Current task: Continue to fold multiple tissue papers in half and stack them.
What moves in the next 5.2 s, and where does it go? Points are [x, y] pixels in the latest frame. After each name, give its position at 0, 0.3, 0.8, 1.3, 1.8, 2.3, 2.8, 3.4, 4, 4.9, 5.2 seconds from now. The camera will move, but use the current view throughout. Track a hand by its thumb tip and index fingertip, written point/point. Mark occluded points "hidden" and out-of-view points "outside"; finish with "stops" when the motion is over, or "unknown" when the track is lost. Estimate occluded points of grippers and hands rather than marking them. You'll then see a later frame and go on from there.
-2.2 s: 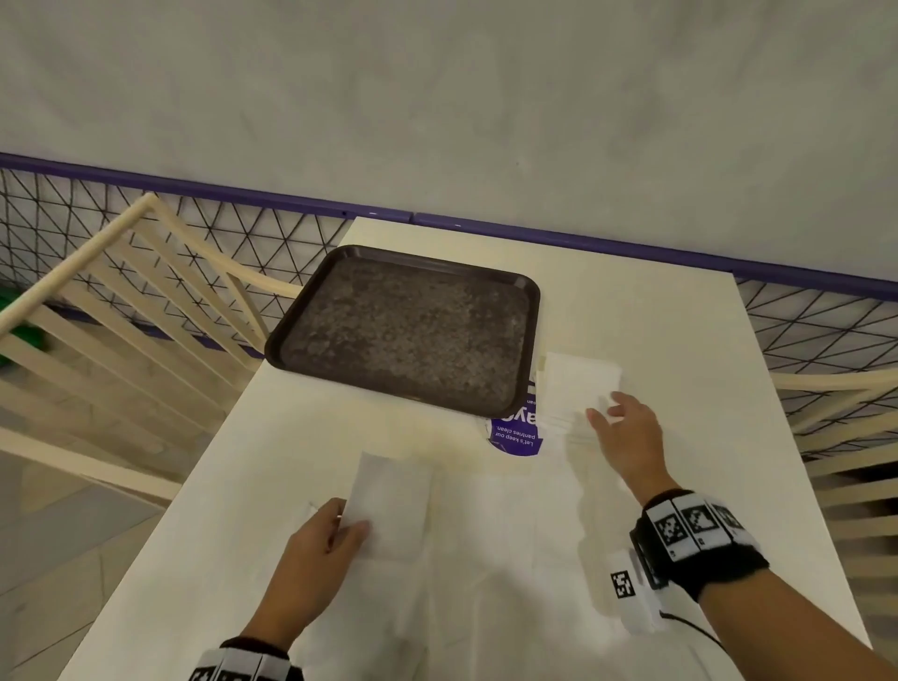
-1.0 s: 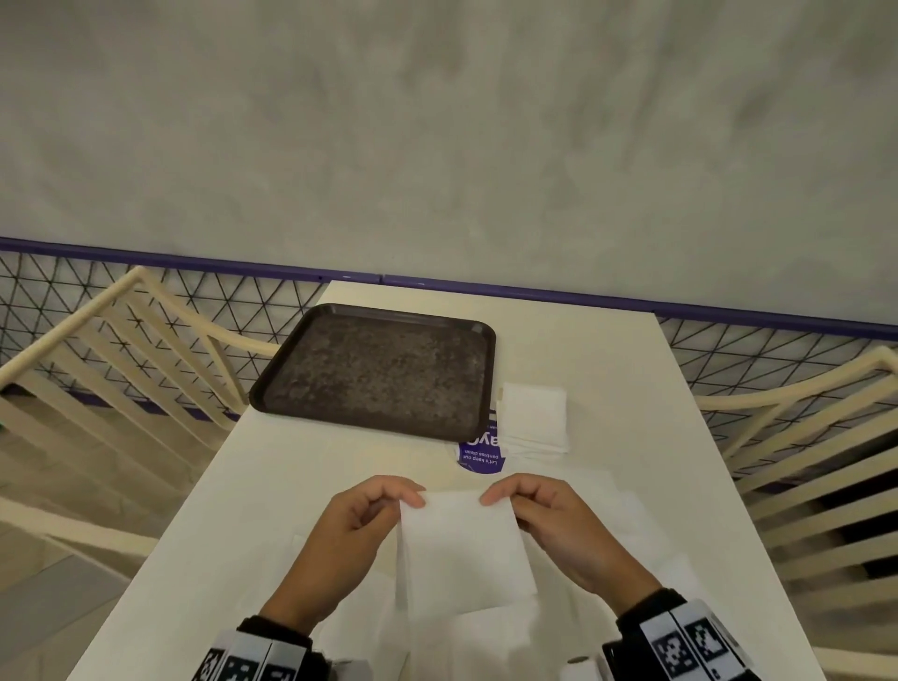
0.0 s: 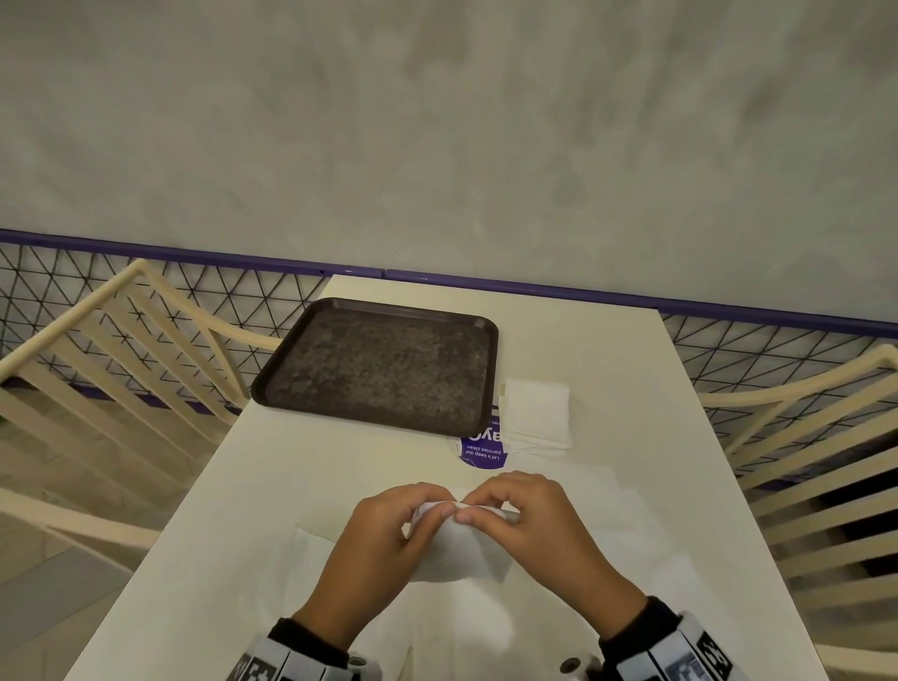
white tissue paper: [459, 548] [463, 557] [458, 559] [452, 527] [497, 454] [539, 404] stops
white tissue paper: [302, 576] [302, 576] [302, 576] [302, 576] [302, 576] [357, 532] [345, 489] [456, 442] [609, 537] [686, 634] outside
left hand: [452, 510]/[464, 512] [446, 508]/[462, 509] [449, 508]/[450, 524] [416, 496]/[430, 502] [327, 559]/[326, 523] [348, 586]/[357, 563] [329, 532]/[313, 541] [428, 454]/[445, 442] [488, 487]/[518, 492] [588, 533]/[592, 532] [597, 598]/[605, 595]
right hand: [455, 508]/[455, 507] [451, 510]/[451, 506] [475, 514]/[471, 518] [469, 525]/[477, 522] [521, 457]/[534, 464] [557, 406]/[565, 420] [545, 415]/[566, 404] [478, 460]/[465, 459] [577, 506]/[561, 485] [594, 536]/[581, 529] [593, 589]/[581, 590]

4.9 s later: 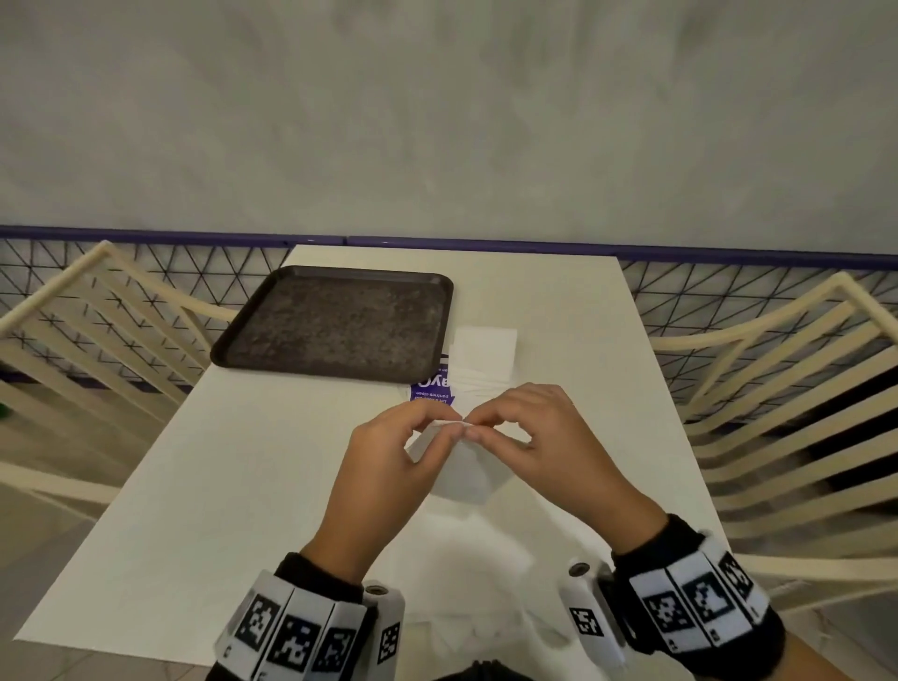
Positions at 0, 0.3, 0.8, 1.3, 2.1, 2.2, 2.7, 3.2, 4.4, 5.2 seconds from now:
white tissue paper: [463, 463] [473, 524] [476, 520] [476, 458] [482, 343] stops
white tissue paper: hidden hidden hidden hidden [411, 456] [411, 456] [388, 447] [421, 414] [434, 465] [441, 456]
left hand: [461, 428]/[466, 427] [456, 477]/[465, 474] [436, 504]/[447, 498] [411, 467]/[419, 464] [404, 449]/[399, 412] [403, 451]/[395, 420] [383, 428]/[382, 429] [364, 384]/[359, 377] [420, 423]/[427, 427] [429, 429]/[439, 422]
right hand: [466, 429]/[463, 429] [465, 475]/[462, 481] [515, 490]/[515, 486] [499, 452]/[511, 463] [501, 353]/[508, 357] [502, 355]/[511, 355] [468, 386]/[478, 363] [447, 406]/[445, 405] [481, 448]/[450, 413] [458, 424]/[452, 427]

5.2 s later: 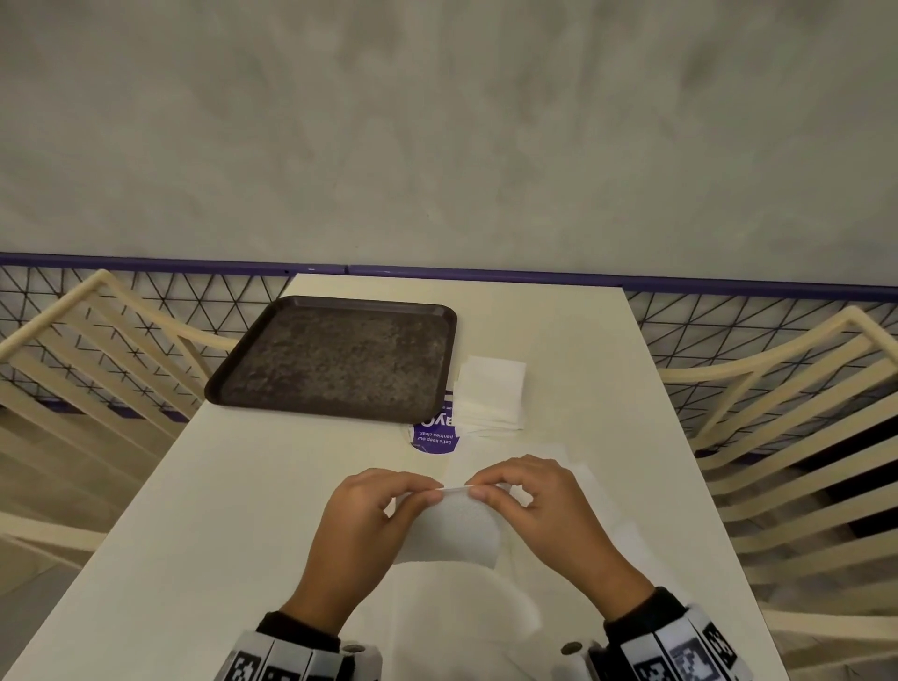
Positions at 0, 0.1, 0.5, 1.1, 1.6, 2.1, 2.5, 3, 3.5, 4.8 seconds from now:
white tissue paper: [452, 527] [449, 529] [443, 510] [448, 497] [489, 391] stops
white tissue paper: hidden hidden hidden hidden [421, 562] [398, 545] [380, 502] [405, 506] [422, 496] [425, 541]
left hand: [438, 497]/[448, 484] [437, 496]/[449, 483] [421, 488]/[433, 485] [408, 489]/[410, 484] [406, 545]/[395, 506] [397, 521]/[387, 520] [366, 482]/[363, 479] [386, 483]/[394, 466] [373, 479]/[394, 472] [411, 503]/[417, 511]
right hand: [469, 486]/[462, 487] [473, 489]/[464, 490] [502, 478]/[505, 477] [481, 488]/[505, 506] [521, 398]/[523, 394] [513, 390]/[524, 393] [470, 439]/[477, 465] [439, 466]/[443, 477] [456, 476]/[440, 471] [440, 496]/[435, 504]

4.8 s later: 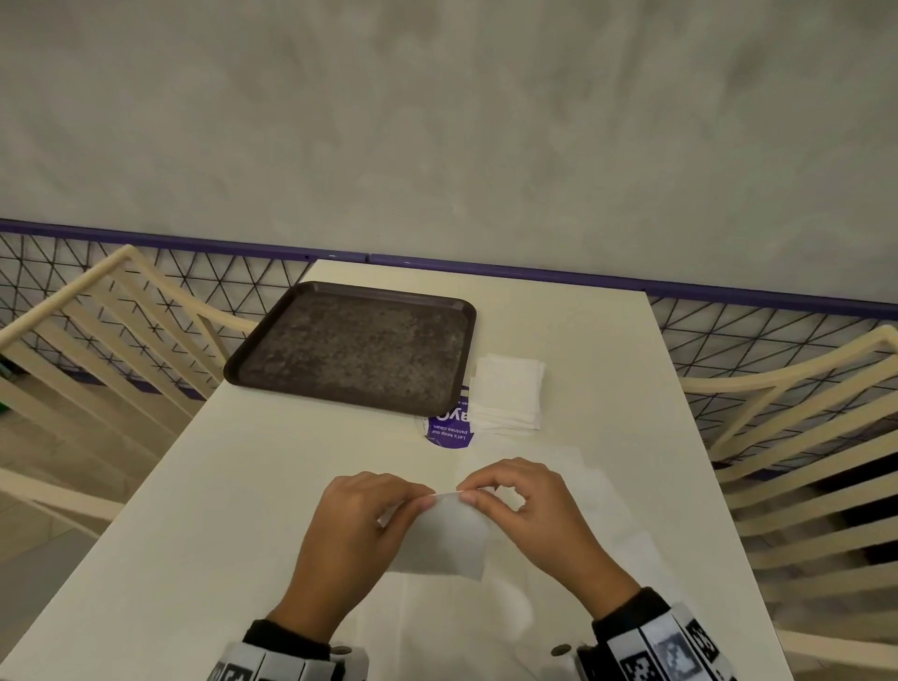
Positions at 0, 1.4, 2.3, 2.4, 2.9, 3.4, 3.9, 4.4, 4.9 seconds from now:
white tissue paper: [443, 536] [514, 494] [509, 389] stops
white tissue paper: hidden [416, 569] [351, 457] [365, 454] [433, 424] [443, 492] [462, 496] [473, 514] [456, 553]
left hand: [433, 497]/[436, 506] [404, 561]/[383, 546] [336, 464]/[346, 461] [354, 458]/[357, 452] [404, 443]/[412, 436] [414, 456]/[417, 448] [418, 477]/[429, 463] [397, 490]/[423, 496] [438, 498]/[441, 507]
right hand: [460, 492]/[455, 500] [542, 489]/[558, 508] [533, 380]/[544, 371] [513, 385]/[514, 394] [450, 446]/[447, 462] [484, 475]/[474, 480] [495, 476]/[482, 472] [510, 481]/[480, 477] [493, 506]/[478, 496]

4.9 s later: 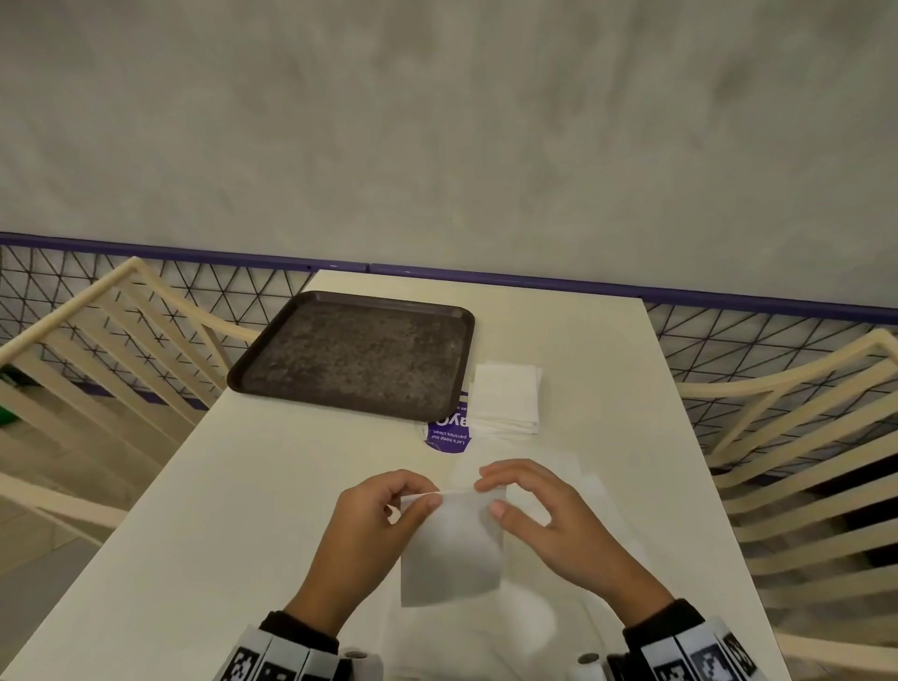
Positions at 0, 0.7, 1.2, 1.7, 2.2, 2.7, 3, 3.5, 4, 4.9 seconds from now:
white tissue paper: [452, 548] [451, 540] [491, 501] [504, 499] [509, 399] [497, 391] stops
white tissue paper: hidden hidden hidden [406, 600] [374, 577] [350, 536] [350, 525] [395, 493] [460, 480] [426, 485]
white tissue paper: hidden hidden hidden hidden hidden hidden hidden [309, 543] [261, 552] [261, 552]
left hand: [436, 497]/[438, 506] [443, 507]/[438, 503] [399, 510]/[405, 500] [381, 580]/[374, 565] [356, 549]/[355, 557] [337, 503]/[336, 512] [352, 503]/[360, 492] [313, 517]/[323, 496] [366, 472]/[361, 471] [370, 454]/[370, 442]
right hand: [490, 505]/[474, 495] [483, 499]/[479, 498] [520, 491]/[544, 514] [531, 492]/[561, 517] [531, 399]/[534, 403] [500, 391]/[518, 374] [371, 495]/[352, 463] [411, 443]/[405, 448] [481, 438]/[467, 431] [484, 482]/[520, 435]

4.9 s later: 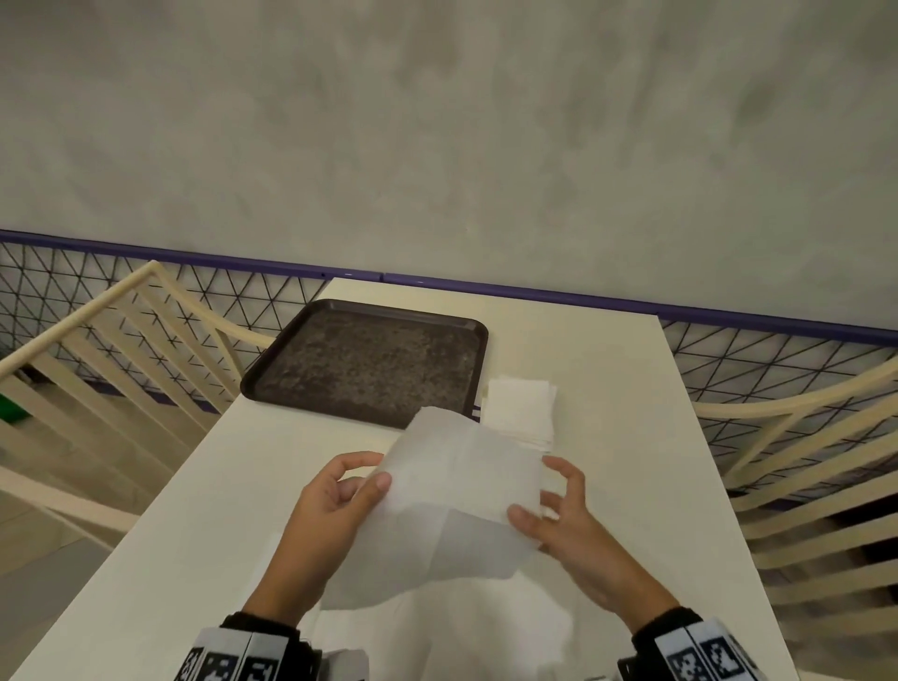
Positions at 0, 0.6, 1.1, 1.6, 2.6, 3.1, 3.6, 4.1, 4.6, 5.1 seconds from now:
white tissue paper: [442, 506] [445, 566] [450, 511] [455, 523] [464, 570] [459, 589] [431, 561] [451, 485] [521, 404] [515, 401]
white tissue paper: [267, 569] [267, 569] [267, 569] [267, 569] [267, 569] [267, 569] [267, 569] [267, 569] [267, 569] [340, 527]
left hand: [386, 472]/[386, 460] [377, 491]/[345, 453] [443, 507]/[441, 521] [419, 507]/[428, 492] [443, 519]/[451, 529] [455, 540]/[462, 547] [412, 542]/[418, 545] [371, 493]/[375, 487] [344, 545]/[350, 521] [311, 547]/[323, 526]
right hand: [502, 505]/[537, 456] [500, 501]/[495, 498] [485, 502]/[531, 421] [497, 512]/[491, 512] [527, 533]/[493, 521] [452, 536]/[445, 536] [469, 539]/[470, 524] [477, 484]/[486, 492] [540, 403]/[550, 408] [519, 422]/[525, 410]

